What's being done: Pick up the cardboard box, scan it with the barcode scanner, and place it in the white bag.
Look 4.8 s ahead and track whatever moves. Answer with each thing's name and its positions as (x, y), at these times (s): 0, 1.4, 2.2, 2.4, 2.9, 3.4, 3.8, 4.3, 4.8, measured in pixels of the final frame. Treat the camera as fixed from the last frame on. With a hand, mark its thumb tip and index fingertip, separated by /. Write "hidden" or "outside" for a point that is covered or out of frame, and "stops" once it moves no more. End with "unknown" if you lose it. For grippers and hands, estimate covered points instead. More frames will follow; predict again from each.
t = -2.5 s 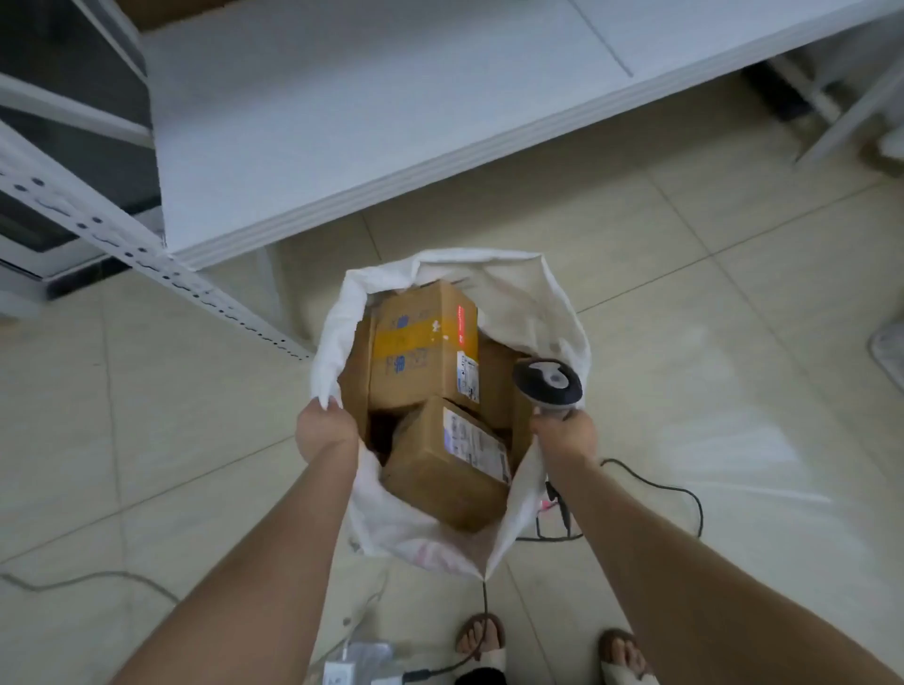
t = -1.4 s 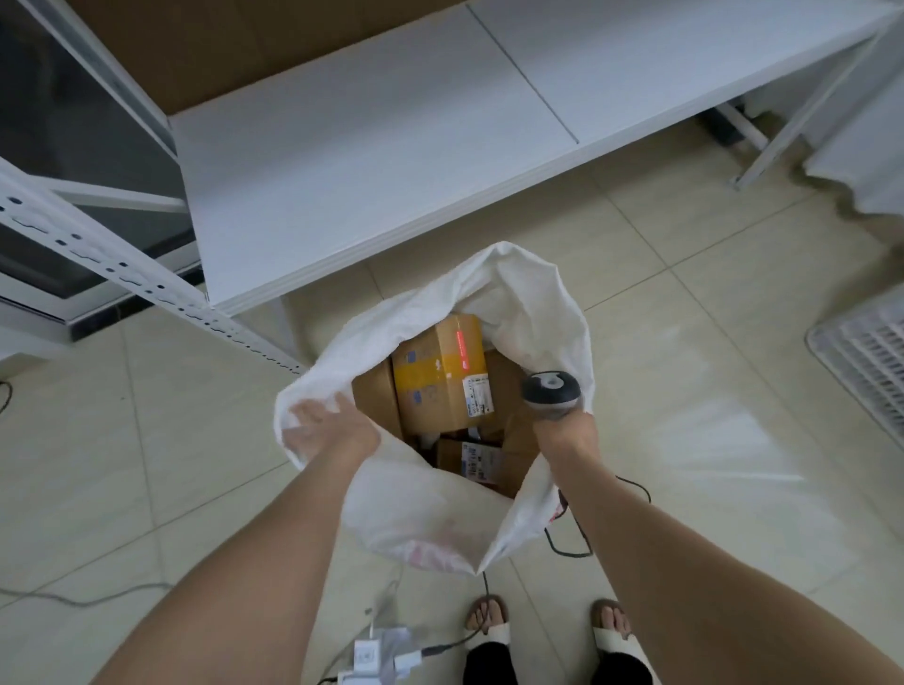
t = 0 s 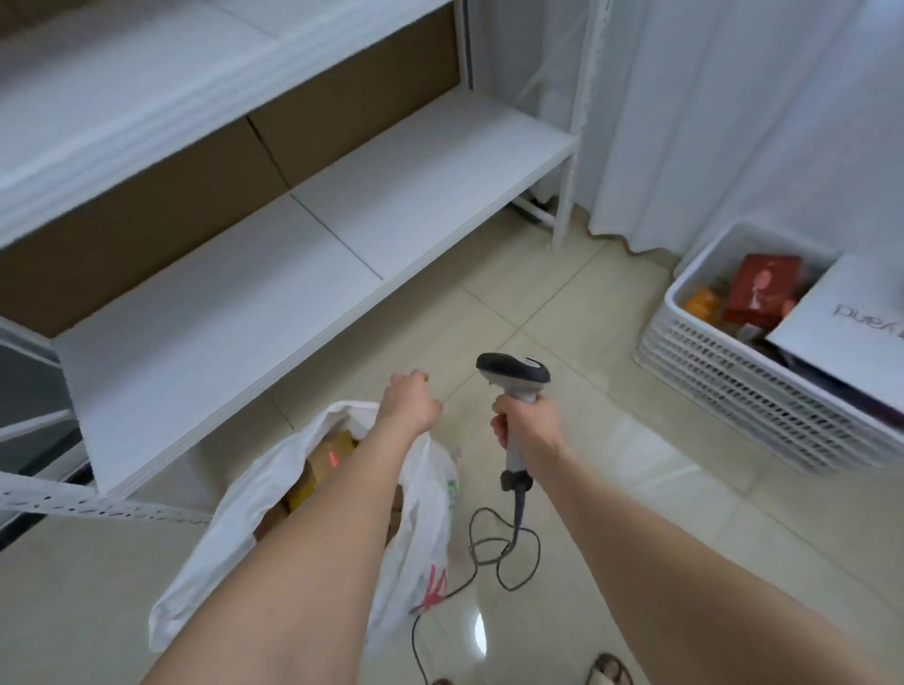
gray corded barcode scanner: (516, 400) outside outside outside outside outside outside outside outside
left hand: (430, 400)/(422, 371) outside/(884, 219) outside outside outside/(862, 119) outside outside outside outside
right hand: (499, 414)/(501, 410) outside outside outside outside outside outside outside outside

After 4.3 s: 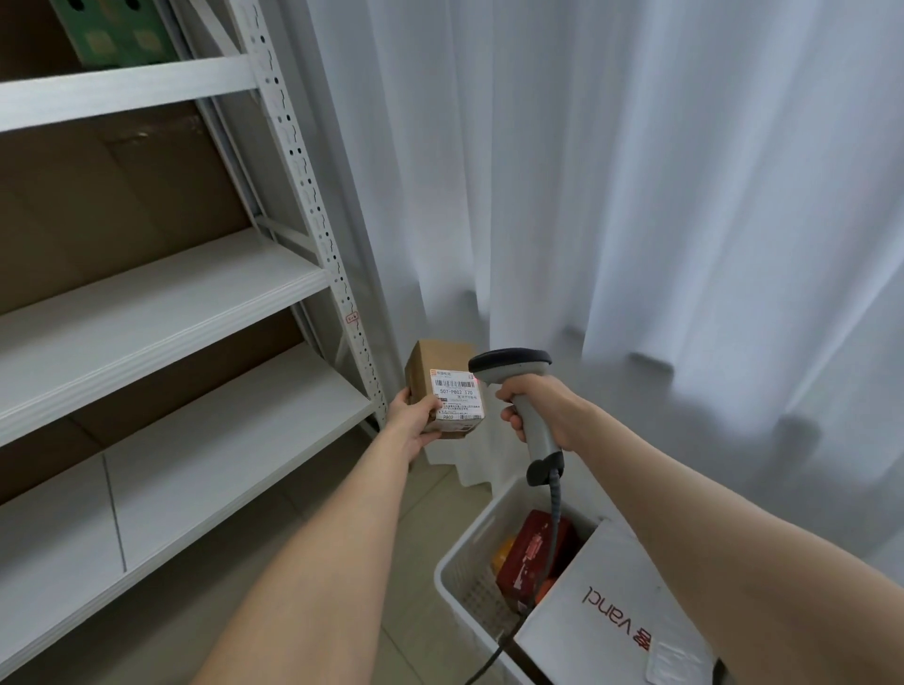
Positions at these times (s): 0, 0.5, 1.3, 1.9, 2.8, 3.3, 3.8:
gray corded barcode scanner: (523, 394) (504, 393) (484, 397) (458, 409) (297, 599) outside outside
small cardboard box with white label: (445, 387) (429, 389) (414, 396) (401, 405) (199, 623) outside outside
left hand: (440, 406)/(424, 388) (424, 406)/(411, 393) (410, 410)/(402, 402) (397, 417)/(390, 409) (192, 622)/(217, 614) outside outside
right hand: (499, 398)/(496, 397) (479, 399)/(476, 398) (458, 403)/(457, 402) (435, 414)/(436, 413) (234, 596)/(271, 587) outside outside

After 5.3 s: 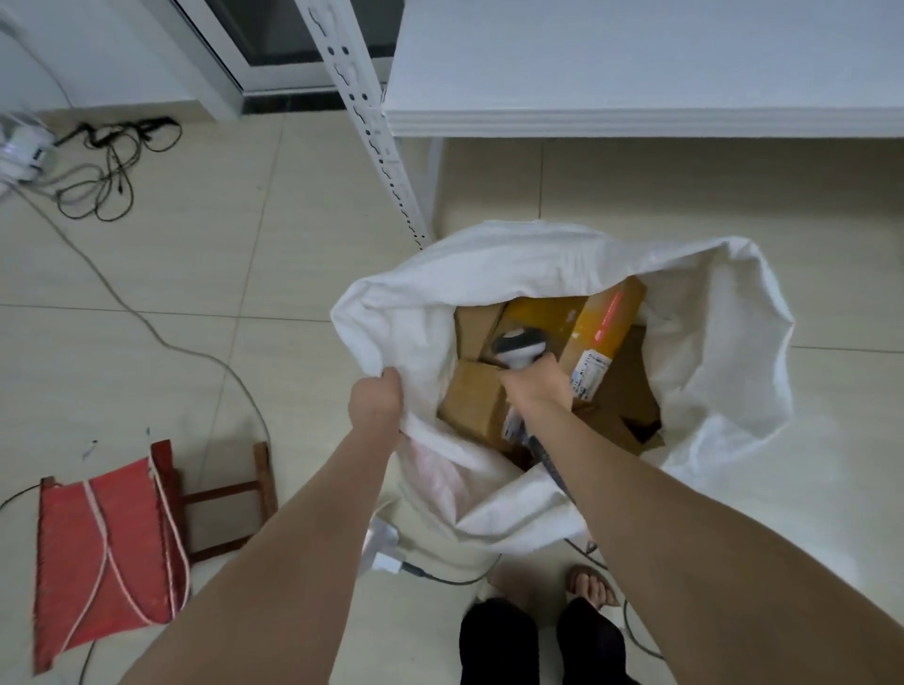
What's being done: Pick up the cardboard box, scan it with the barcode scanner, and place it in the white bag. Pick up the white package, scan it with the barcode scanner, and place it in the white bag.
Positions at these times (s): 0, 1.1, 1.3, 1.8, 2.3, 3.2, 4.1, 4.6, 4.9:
gray corded barcode scanner: (521, 367) (824, 394) outside hidden hidden outside hidden hidden hidden
small cardboard box with white label: (477, 404) (613, 473) (613, 473) hidden hidden hidden hidden hidden hidden
left hand: (391, 373)/(392, 386) (596, 314)/(613, 314) outside unknown
right hand: (504, 371)/(529, 363) (756, 401)/(786, 410) outside unknown

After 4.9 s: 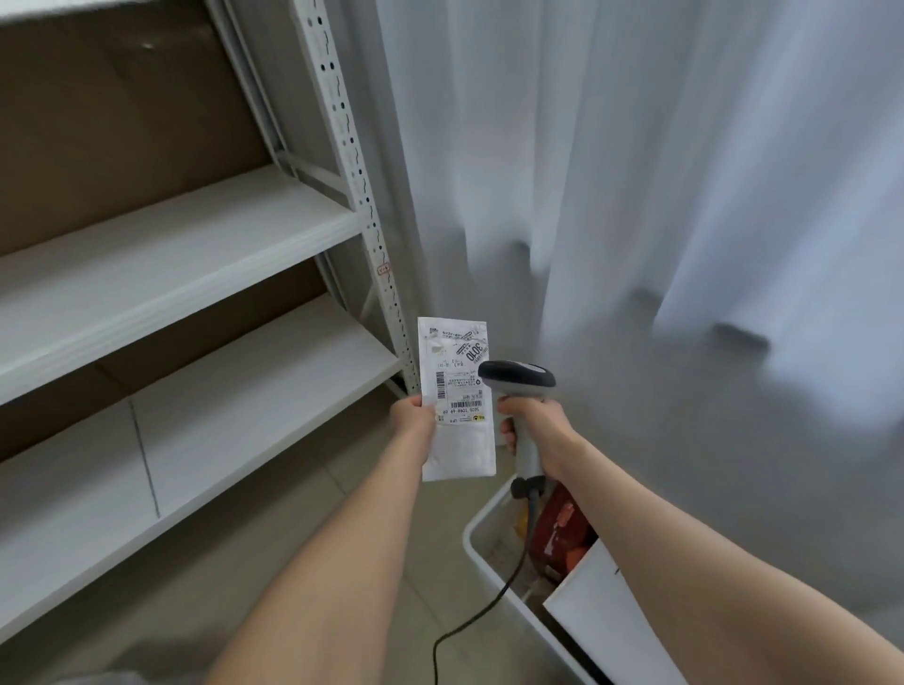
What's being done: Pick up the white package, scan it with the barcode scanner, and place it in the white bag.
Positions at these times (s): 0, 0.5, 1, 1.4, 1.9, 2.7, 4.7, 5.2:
gray corded barcode scanner: (523, 405) (521, 425) (524, 430) (527, 429) (530, 427) (523, 436) outside outside
small white labeled envelope: (456, 398) (439, 396) (428, 398) (424, 398) (421, 398) (418, 407) outside outside
left hand: (434, 408)/(442, 399) (408, 411)/(426, 400) (389, 417)/(411, 403) (382, 423)/(405, 411) (380, 423)/(401, 409) (376, 432)/(397, 417) outside outside
right hand: (499, 413)/(500, 411) (496, 432)/(496, 430) (501, 440)/(501, 439) (503, 442)/(501, 437) (506, 440)/(504, 434) (498, 449)/(496, 447) outside outside

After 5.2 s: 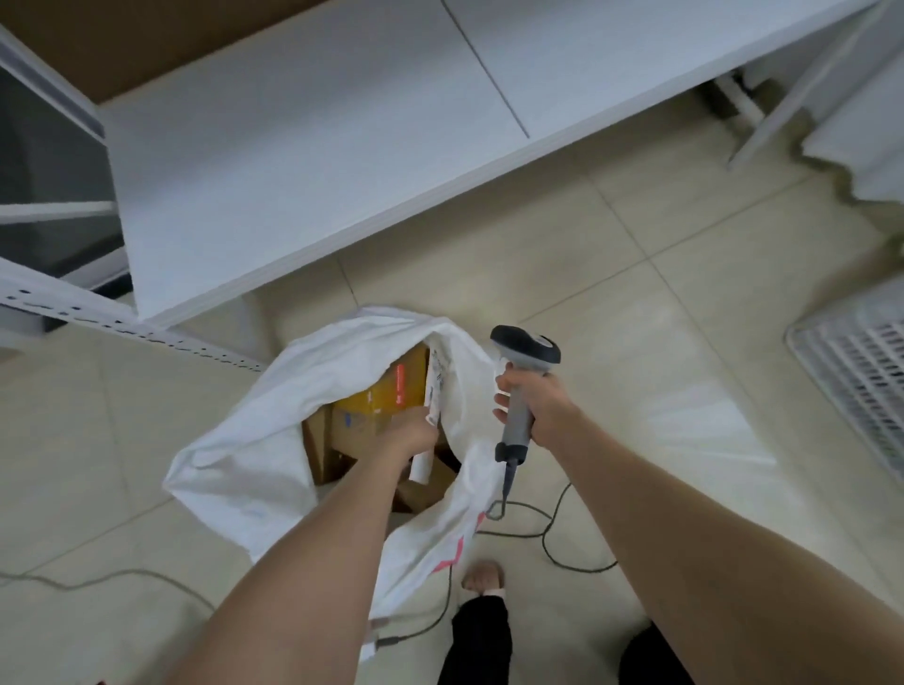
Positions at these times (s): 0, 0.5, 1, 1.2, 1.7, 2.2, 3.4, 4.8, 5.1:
gray corded barcode scanner: (523, 379) outside outside outside outside outside outside hidden hidden
left hand: (431, 431)/(427, 414) (702, 262)/(691, 239) outside outside outside outside outside unknown
right hand: (494, 381)/(499, 378) (858, 336)/(898, 326) outside outside outside outside outside unknown

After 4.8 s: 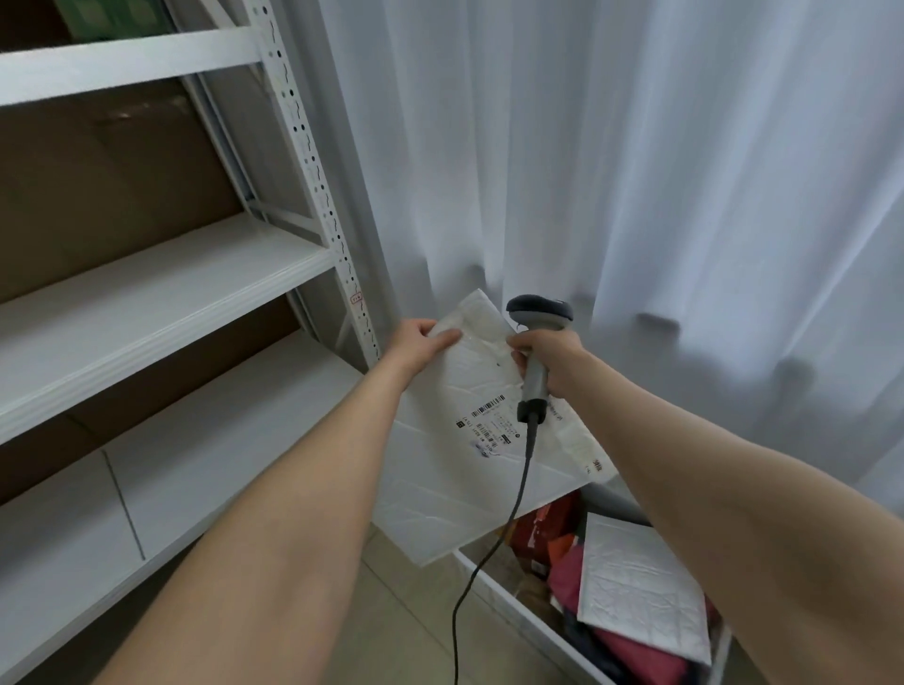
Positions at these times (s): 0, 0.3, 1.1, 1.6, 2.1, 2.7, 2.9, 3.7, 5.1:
gray corded barcode scanner: (538, 342) (536, 354) (548, 346) (561, 346) (558, 338) (541, 343) (544, 346) (506, 395) (505, 399)
large white Vancl mailer: (466, 431) (450, 456) (429, 400) (426, 348) (420, 343) (435, 390) (421, 401) (387, 396) (380, 394)
left hand: (460, 332)/(454, 334) (426, 307)/(425, 317) (409, 335)/(400, 327) (395, 371)/(356, 416) (347, 320)/(291, 350) (430, 338)/(403, 330) (403, 327)/(400, 329) (385, 317)/(385, 316) (378, 317)/(383, 313)
right hand: (507, 345)/(524, 339) (505, 361)/(518, 355) (509, 347)/(522, 343) (525, 339)/(531, 334) (524, 334)/(533, 330) (514, 352)/(524, 344) (517, 358)/(528, 356) (505, 422)/(505, 422) (500, 431)/(498, 428)

